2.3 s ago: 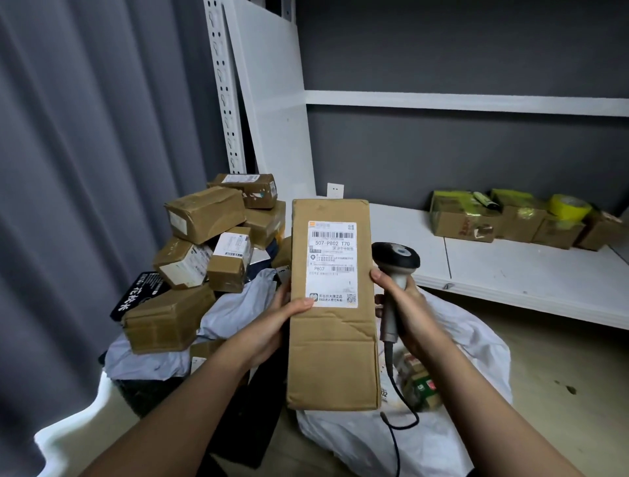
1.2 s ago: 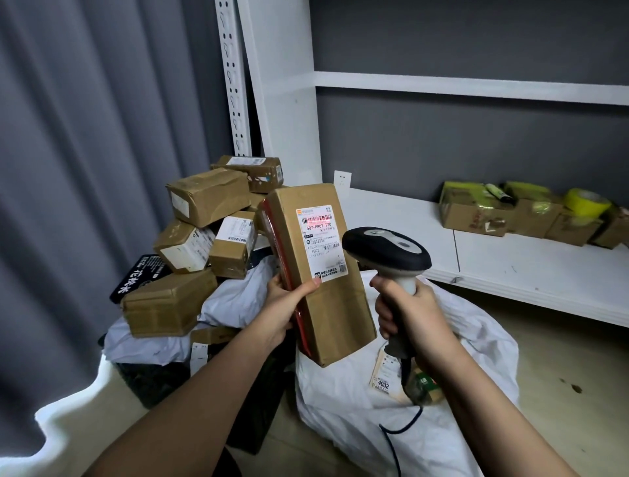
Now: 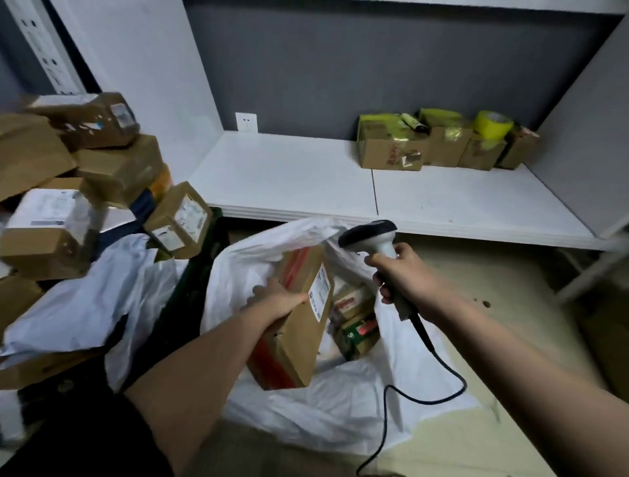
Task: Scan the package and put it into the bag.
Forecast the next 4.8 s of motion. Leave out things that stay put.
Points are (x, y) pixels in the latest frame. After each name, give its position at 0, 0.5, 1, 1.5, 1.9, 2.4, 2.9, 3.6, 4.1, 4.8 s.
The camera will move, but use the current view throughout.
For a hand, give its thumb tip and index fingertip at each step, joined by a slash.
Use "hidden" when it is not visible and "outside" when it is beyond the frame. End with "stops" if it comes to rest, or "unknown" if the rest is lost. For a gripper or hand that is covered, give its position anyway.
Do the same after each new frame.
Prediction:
handheld barcode scanner: (381, 254) (380, 265) (373, 263) (270, 225) (86, 200) (92, 193) (153, 182) (246, 196) (255, 209) (250, 219)
long cardboard box with red tape: (293, 317) (304, 275) (309, 308) (292, 330) stops
crinkled cardboard box with white label: (27, 152) (27, 152) (27, 152) (27, 152) (27, 152) (46, 164) (34, 142) (192, 205) (200, 241) (200, 256)
left hand: (310, 294)/(273, 280) (319, 291)/(305, 264) (307, 300)/(297, 285) (188, 255)/(184, 248) outside outside outside (94, 232)/(200, 255) (144, 255)/(168, 238) (200, 296)/(155, 235)
right hand: (367, 258)/(375, 255) (368, 270)/(374, 264) (362, 268)/(369, 264) (247, 228)/(259, 233) (57, 213)/(81, 209) (71, 206)/(84, 203) (106, 196)/(118, 193) (156, 193)/(206, 182) (183, 220)/(238, 194) (196, 238)/(235, 209)

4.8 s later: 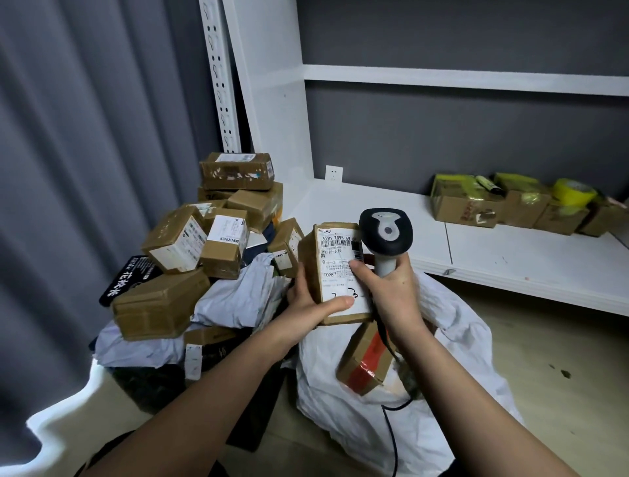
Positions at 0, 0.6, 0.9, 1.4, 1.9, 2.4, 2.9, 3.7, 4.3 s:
handheld barcode scanner: (385, 251) (372, 270) (369, 274) (371, 276) (401, 266) (489, 294) (496, 291) (370, 262) (311, 266)
crinkled cardboard box with white label: (336, 272) (293, 258) (289, 257) (290, 259) (316, 274) (412, 353) (409, 346) (403, 370) (403, 370)
left hand: (357, 294)/(310, 254) (319, 275)/(266, 248) (311, 276)/(257, 249) (313, 278)/(259, 250) (328, 282)/(291, 269) (411, 349)/(404, 359) (399, 349)/(389, 350) (282, 278)/(282, 281) (237, 250)/(202, 229)
right hand: (352, 258)/(372, 243) (353, 274)/(359, 287) (349, 279)/(364, 295) (352, 280)/(363, 294) (386, 266)/(395, 267) (473, 286)/(480, 290) (481, 283)/(489, 288) (359, 259)/(359, 264) (299, 267)/(310, 266)

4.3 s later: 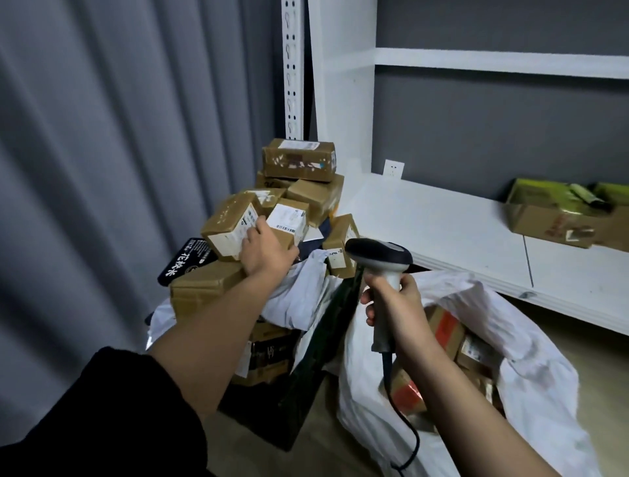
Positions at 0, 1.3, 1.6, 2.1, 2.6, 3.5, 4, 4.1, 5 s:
handheld barcode scanner: (381, 275) (489, 279) (501, 274) (467, 280) (452, 290) (458, 295) (545, 291) (586, 301) (567, 342)
small cardboard box with blue-marked label: (285, 224) (386, 277) (357, 247) (360, 232) (367, 236) (369, 234) (395, 273) (407, 307) (431, 323)
left hand: (295, 245)/(261, 218) (347, 267)/(356, 284) (348, 264)/(357, 276) (351, 255)/(365, 266) (356, 264)/(375, 265) (362, 264)/(377, 264) (388, 290)/(390, 295) (403, 315)/(386, 314) (430, 344)/(425, 340)
right hand: (367, 274)/(379, 275) (465, 265)/(455, 264) (478, 264)/(476, 270) (441, 274)/(446, 294) (427, 290)/(434, 321) (430, 293)/(437, 322) (517, 285)/(524, 295) (553, 295)/(563, 305) (542, 330)/(550, 341)

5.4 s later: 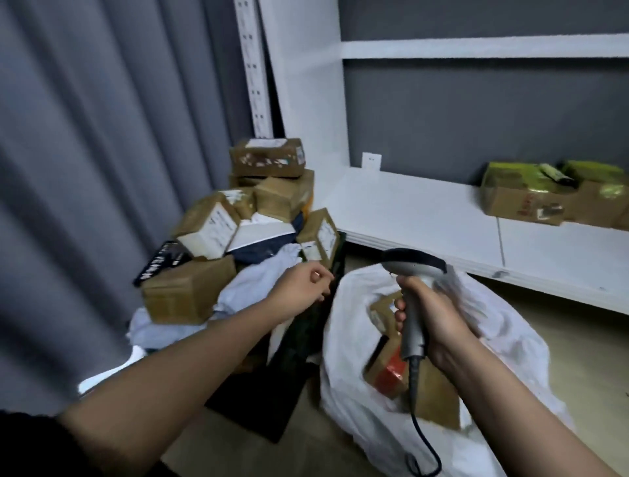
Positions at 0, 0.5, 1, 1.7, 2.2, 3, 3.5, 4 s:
handheld barcode scanner: (414, 285) (308, 272) (320, 273) (403, 288) (397, 291) (483, 282) (572, 333) (574, 331)
cardboard box marked 4-2: (206, 226) (206, 224) (203, 202) (319, 235) (322, 238) (349, 270) (439, 329) (458, 331)
left hand: (327, 278)/(331, 281) (211, 234)/(165, 210) (201, 213)/(193, 220) (329, 263)/(324, 254) (331, 265)/(323, 255) (349, 291)/(342, 289) (443, 339)/(412, 308) (469, 339)/(451, 319)
right hand: (395, 280)/(398, 289) (291, 270)/(297, 275) (302, 273)/(308, 280) (380, 293)/(391, 314) (378, 296)/(388, 317) (456, 282)/(467, 283) (546, 327)/(553, 327) (550, 322)/(554, 324)

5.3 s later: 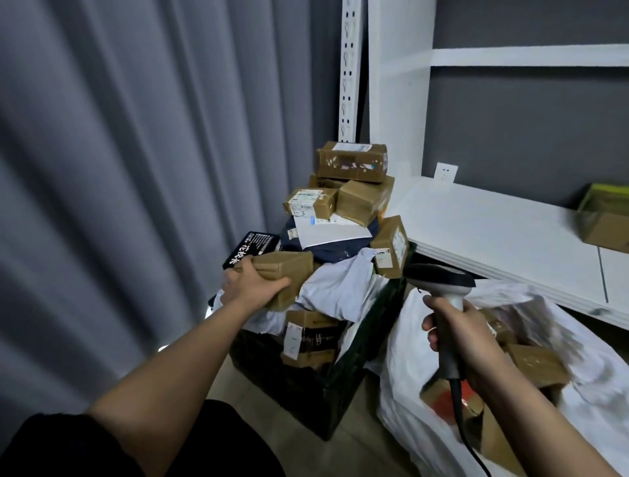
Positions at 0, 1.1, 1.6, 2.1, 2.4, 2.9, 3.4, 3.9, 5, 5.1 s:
handheld barcode scanner: (444, 300) (497, 288) (508, 292) outside outside outside (515, 303) (392, 292) (539, 286) (566, 287)
cardboard box marked 4-3: (278, 276) (394, 238) (408, 242) (456, 300) (489, 369) (484, 358) (473, 366) stops
black box with white lettering: (252, 249) (252, 249) (252, 249) (252, 249) (252, 249) (252, 249) (252, 249) (257, 259) (398, 258) (412, 260)
left hand: (290, 279)/(252, 257) (363, 253)/(403, 263) (376, 254)/(416, 262) (454, 299)/(424, 297) (506, 384)/(456, 348) (487, 374)/(473, 341) (395, 301)/(392, 303) (269, 273)/(228, 252) (370, 254)/(396, 275) (382, 253)/(410, 278)
right hand: (423, 296)/(427, 303) (469, 282)/(472, 317) (485, 287)/(480, 323) (621, 309)/(625, 314) outside outside (488, 299)/(494, 306) (375, 293)/(381, 297) (498, 282)/(509, 286) (519, 280)/(534, 283)

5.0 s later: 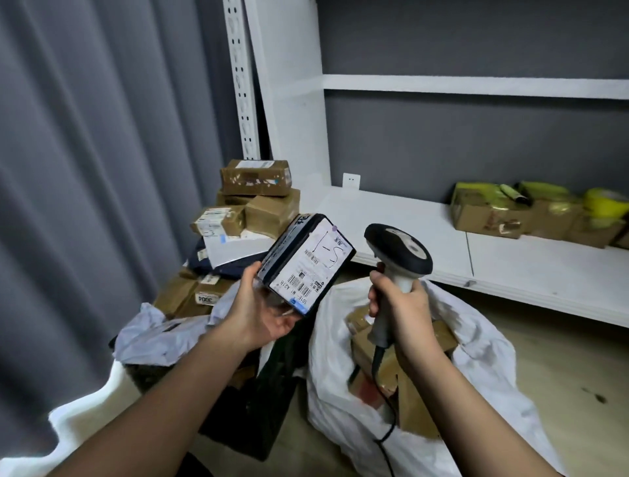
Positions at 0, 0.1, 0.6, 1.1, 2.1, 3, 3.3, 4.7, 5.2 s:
handheld barcode scanner: (397, 270) (415, 268) (413, 265) (402, 281) (377, 289) (510, 327) (513, 337) (313, 287) (295, 299)
black box with white lettering: (306, 264) (318, 264) (332, 290) (334, 261) (301, 273) (412, 392) (383, 398) (351, 401) (351, 401)
left hand: (268, 264)/(296, 280) (280, 262)/(308, 281) (298, 259)/(309, 293) (332, 279)/(315, 262) (298, 269)/(262, 255) (410, 404)/(408, 355) (382, 402)/(398, 382) (213, 302)/(198, 287) (179, 328)/(158, 336)
right hand: (369, 272)/(377, 274) (384, 268)/(394, 269) (375, 275)/(393, 257) (370, 263)/(384, 265) (358, 294)/(369, 304) (489, 324)/(496, 325) (492, 333)/(496, 335) (296, 286)/(303, 289) (277, 297)/(288, 300)

